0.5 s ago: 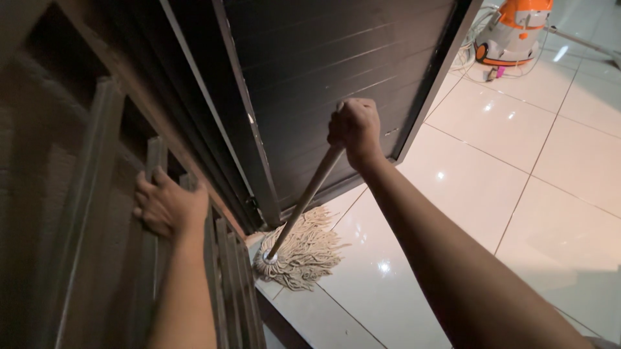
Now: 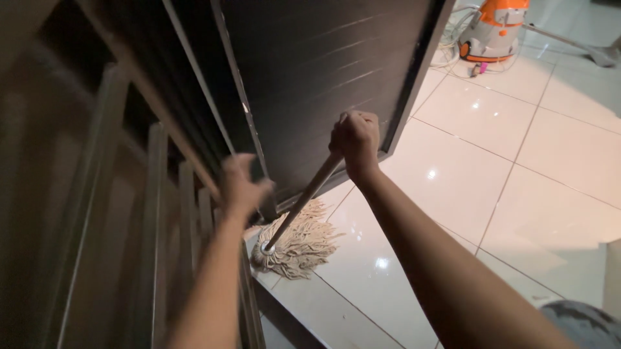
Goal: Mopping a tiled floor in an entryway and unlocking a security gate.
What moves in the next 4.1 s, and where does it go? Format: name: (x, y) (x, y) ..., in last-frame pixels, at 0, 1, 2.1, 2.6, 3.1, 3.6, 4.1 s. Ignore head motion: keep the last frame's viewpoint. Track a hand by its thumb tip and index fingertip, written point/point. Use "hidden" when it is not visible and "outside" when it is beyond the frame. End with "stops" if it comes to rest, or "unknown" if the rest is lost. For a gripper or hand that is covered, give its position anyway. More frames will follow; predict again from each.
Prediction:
string mop with long handle: (293, 213) (301, 235) (304, 285) (354, 315) (373, 346) outside outside
left hand: (271, 181)/(252, 157) (324, 217)/(318, 229) (319, 259)/(311, 270) (365, 281)/(354, 295) (388, 306)/(378, 316) (418, 299)/(405, 319) (437, 299)/(424, 314)
right hand: (346, 113)/(351, 133) (347, 169)/(355, 184) (255, 179)/(269, 173) (284, 214)/(298, 199) (321, 226)/(335, 231) (404, 269)/(424, 302) (465, 278)/(485, 309)

